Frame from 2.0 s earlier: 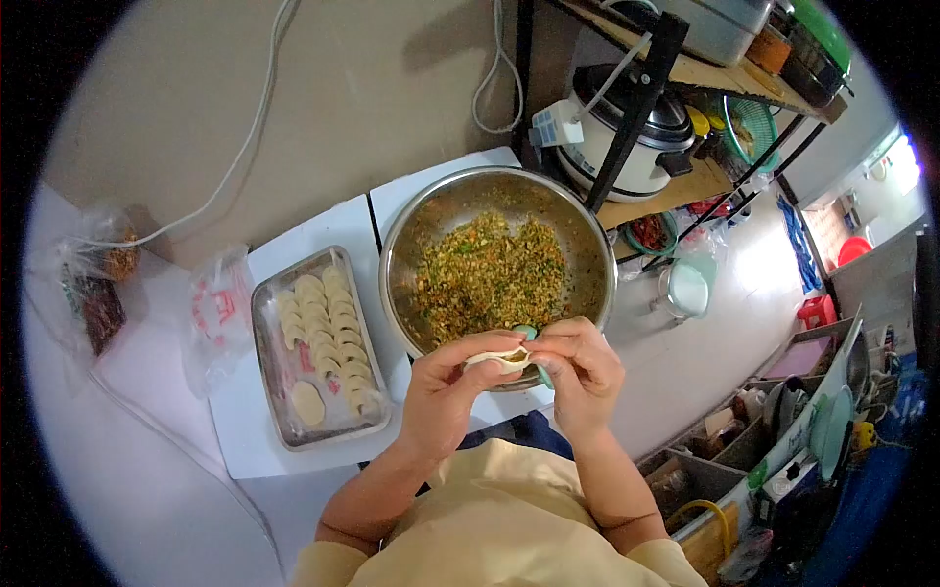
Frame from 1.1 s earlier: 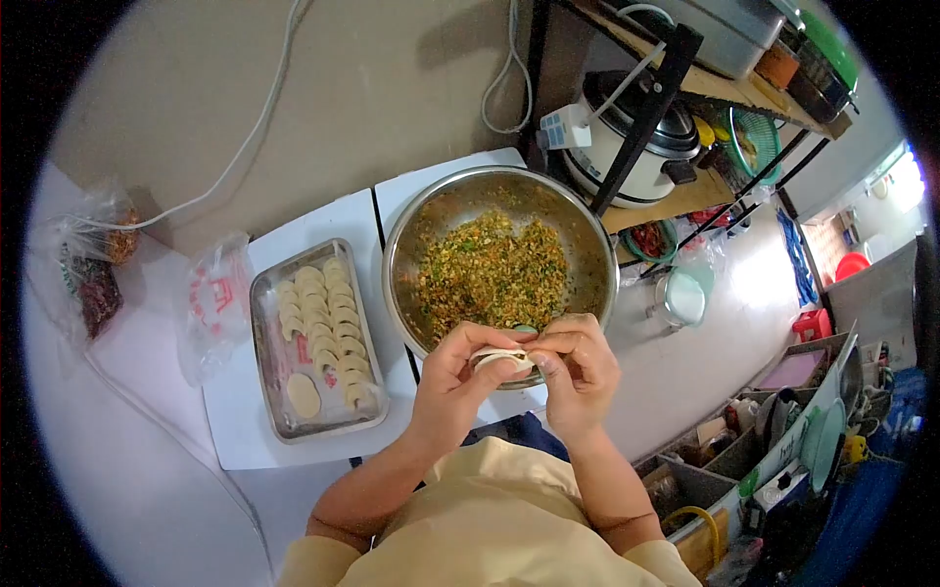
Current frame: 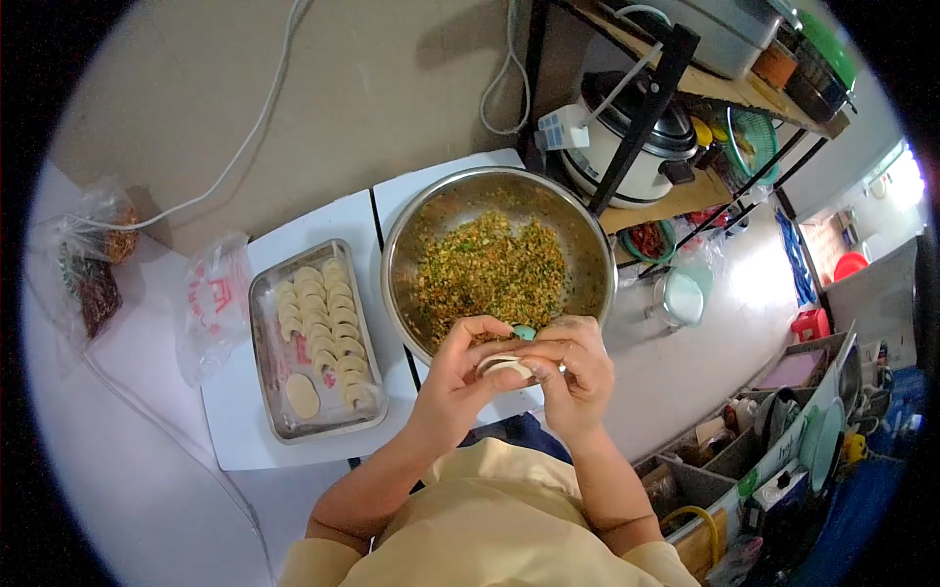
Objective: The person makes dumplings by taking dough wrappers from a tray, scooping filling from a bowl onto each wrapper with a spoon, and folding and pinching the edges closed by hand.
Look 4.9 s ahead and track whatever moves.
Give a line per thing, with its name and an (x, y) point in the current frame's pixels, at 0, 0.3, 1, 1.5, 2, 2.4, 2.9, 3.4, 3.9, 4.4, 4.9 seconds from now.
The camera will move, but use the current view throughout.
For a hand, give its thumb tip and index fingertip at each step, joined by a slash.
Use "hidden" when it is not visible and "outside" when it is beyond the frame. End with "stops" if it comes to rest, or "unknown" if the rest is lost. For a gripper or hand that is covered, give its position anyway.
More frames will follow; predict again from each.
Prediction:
pale crescent dumpling: (504, 365) (501, 368) (495, 368) (501, 377) (512, 366) (515, 366) (525, 370) (530, 374) (520, 370) (518, 381) (508, 381)
left hand: (517, 371)/(504, 334) (522, 381)/(509, 317) (525, 382)/(508, 310) (524, 381)/(516, 311) (530, 380)/(534, 355) (530, 383)/(535, 359) (527, 382)/(536, 359) (536, 391)/(543, 377) (529, 379)/(536, 361) (527, 374)/(530, 372) (518, 361)/(524, 368)
right hand: (525, 361)/(528, 350) (526, 363)/(527, 355) (517, 367)/(515, 356) (512, 372)/(509, 359) (529, 361)/(526, 349) (530, 362)/(528, 350) (539, 362)/(532, 343) (528, 382)/(526, 365) (525, 353)/(526, 348) (524, 351)/(521, 340) (513, 347)/(514, 339)

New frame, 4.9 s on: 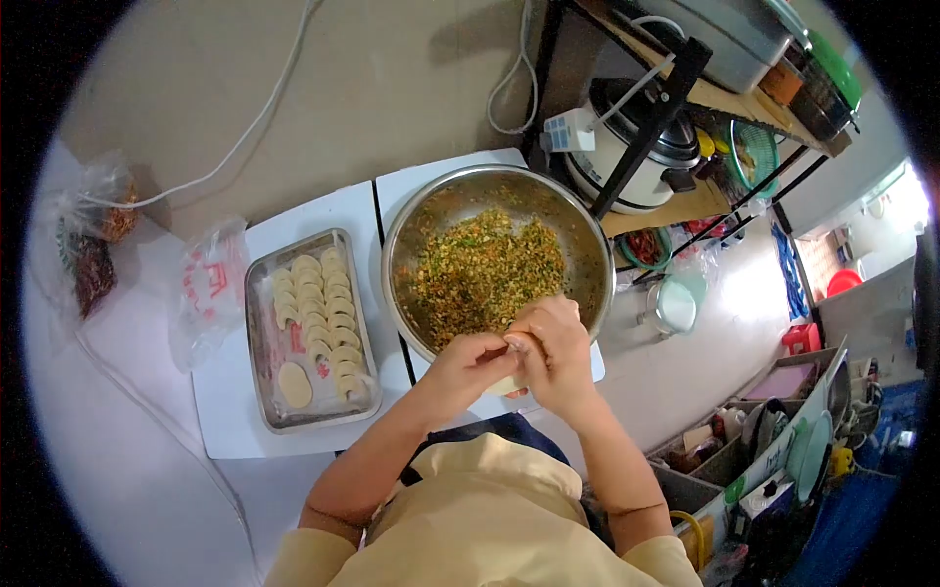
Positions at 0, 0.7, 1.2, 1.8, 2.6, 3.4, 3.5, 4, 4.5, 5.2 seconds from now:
pale crescent dumpling: (508, 376) (506, 351) (511, 352) (500, 349) (495, 335) (494, 371) (492, 376) (473, 384) (414, 363) (365, 384)
left hand: (519, 356)/(524, 364) (516, 362)/(526, 350) (511, 365)/(519, 347) (512, 355)/(522, 332) (492, 346)/(503, 329) (512, 390)/(516, 359) (509, 393)/(511, 366) (477, 405)/(488, 386) (394, 377)/(398, 352) (358, 397)/(356, 376)
right hand: (515, 342)/(516, 335) (507, 332)/(500, 328) (509, 331)/(497, 325) (518, 332)/(502, 318) (520, 352)/(524, 365) (499, 374)/(494, 347) (494, 369)/(491, 354) (464, 372)/(463, 365) (437, 358)/(431, 352) (346, 385)/(344, 376)

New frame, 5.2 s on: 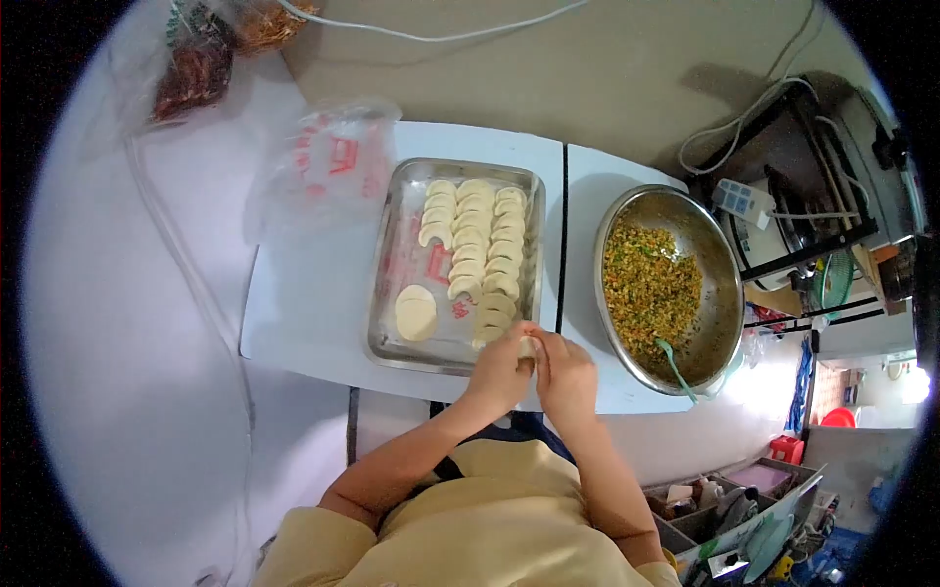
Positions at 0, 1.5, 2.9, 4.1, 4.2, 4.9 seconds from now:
pale crescent dumpling: (526, 346) (435, 249) stops
round dumpling wrapper: (416, 313) (420, 312) (585, 342) (592, 321) (597, 320) (656, 307)
mint green plastic spoon: (676, 370) (676, 370) (691, 361) (661, 354) (666, 353) (657, 338)
left hand: (528, 360)/(537, 337) (420, 312)/(411, 298) (580, 324)/(585, 319) (593, 309)/(597, 298) (595, 306)/(602, 298) (646, 288)/(661, 287)
right hand: (540, 345)/(538, 334) (633, 375)/(638, 350) (720, 374)/(713, 368) (704, 363)/(685, 359) (710, 363)/(691, 359) (657, 403)/(671, 378)

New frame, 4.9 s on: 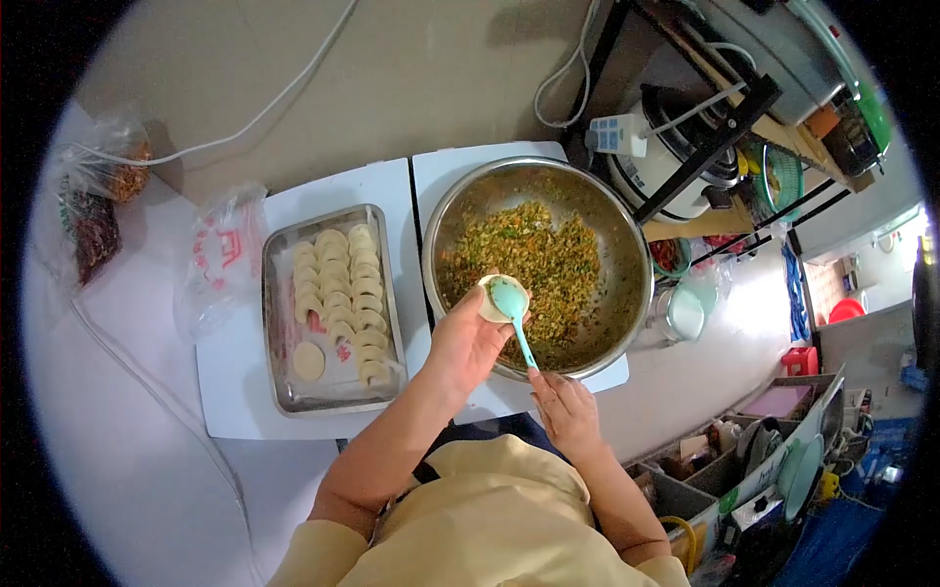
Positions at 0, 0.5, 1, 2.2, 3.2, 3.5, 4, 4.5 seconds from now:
round dumpling wrapper: (501, 298) (494, 293) (513, 315) (552, 376) (552, 375) (563, 370) stops
mint green plastic spoon: (519, 329) (527, 342) (560, 344) (552, 338) stops
left hand: (475, 284)/(500, 274) (469, 278)/(499, 274) (503, 302)/(522, 289) (552, 406)/(571, 348) (558, 391)/(567, 344) (553, 380)/(565, 348) (545, 370)/(567, 345) (545, 373)/(569, 347)
right hand: (537, 399)/(533, 372) (558, 413)/(544, 383) (583, 382)/(578, 358) (555, 401)/(554, 374) (569, 375)/(574, 360) (569, 375)/(581, 357) (589, 358)/(587, 345) (582, 360)/(584, 348)

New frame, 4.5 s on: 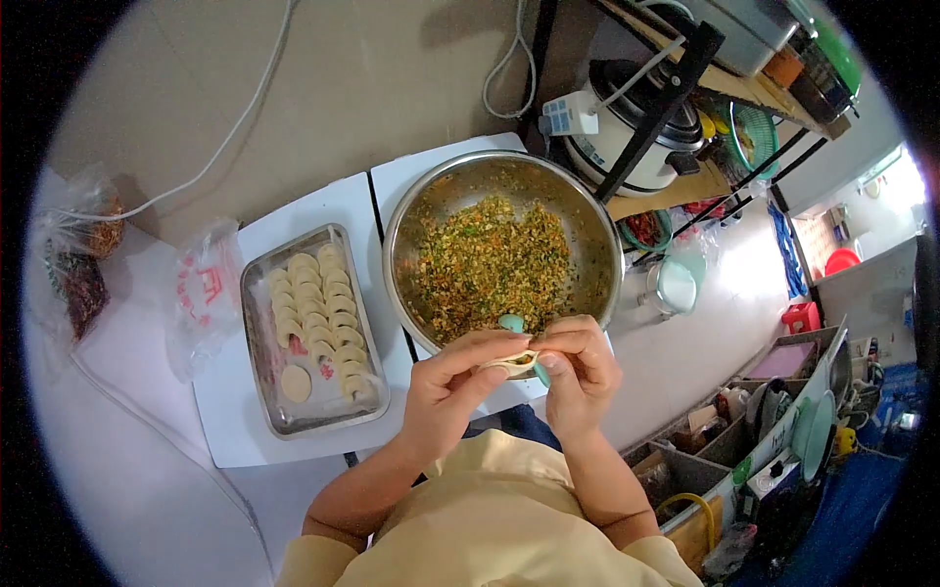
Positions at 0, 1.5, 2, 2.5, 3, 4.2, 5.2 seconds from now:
round dumpling wrapper: (513, 362) (502, 368) (504, 377) (502, 380) (504, 368) (515, 379) (510, 385)
left hand: (497, 370)/(517, 342) (512, 378)/(506, 309) (523, 386)/(510, 309) (524, 387)/(514, 309) (529, 380)/(535, 351) (525, 378)/(538, 369) (519, 379)/(532, 379)
right hand: (534, 353)/(534, 340) (520, 364)/(526, 352) (520, 369)/(519, 351) (521, 375)/(518, 356) (527, 366)/(520, 355) (521, 359)/(519, 352) (515, 360)/(511, 354)

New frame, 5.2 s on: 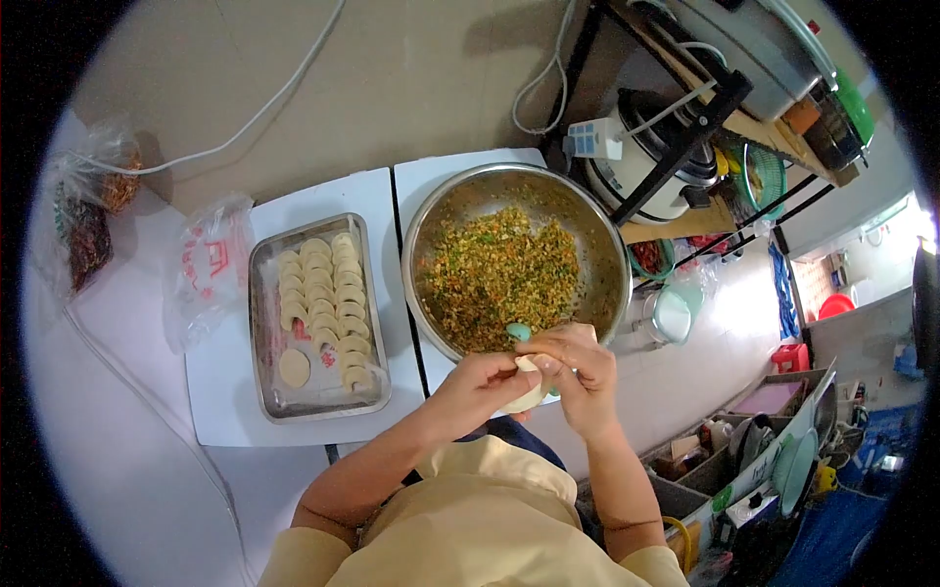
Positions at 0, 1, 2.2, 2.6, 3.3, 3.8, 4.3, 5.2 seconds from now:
round dumpling wrapper: (524, 386) (507, 404) (439, 363) (407, 376) (355, 379) (319, 361) (325, 355) (323, 354)
left hand: (533, 382)/(543, 383) (517, 390)/(522, 393) (441, 369)/(454, 353) (403, 383)/(408, 364) (369, 388)/(371, 361) (314, 363)/(306, 355) (325, 362)/(312, 357) (287, 364)/(284, 347)
right hand: (533, 362)/(530, 356) (512, 368)/(509, 352) (467, 369)/(481, 382) (437, 382)/(448, 396) (373, 402)/(358, 370) (419, 409)/(409, 380) (451, 406)/(445, 387) (578, 371)/(575, 354)

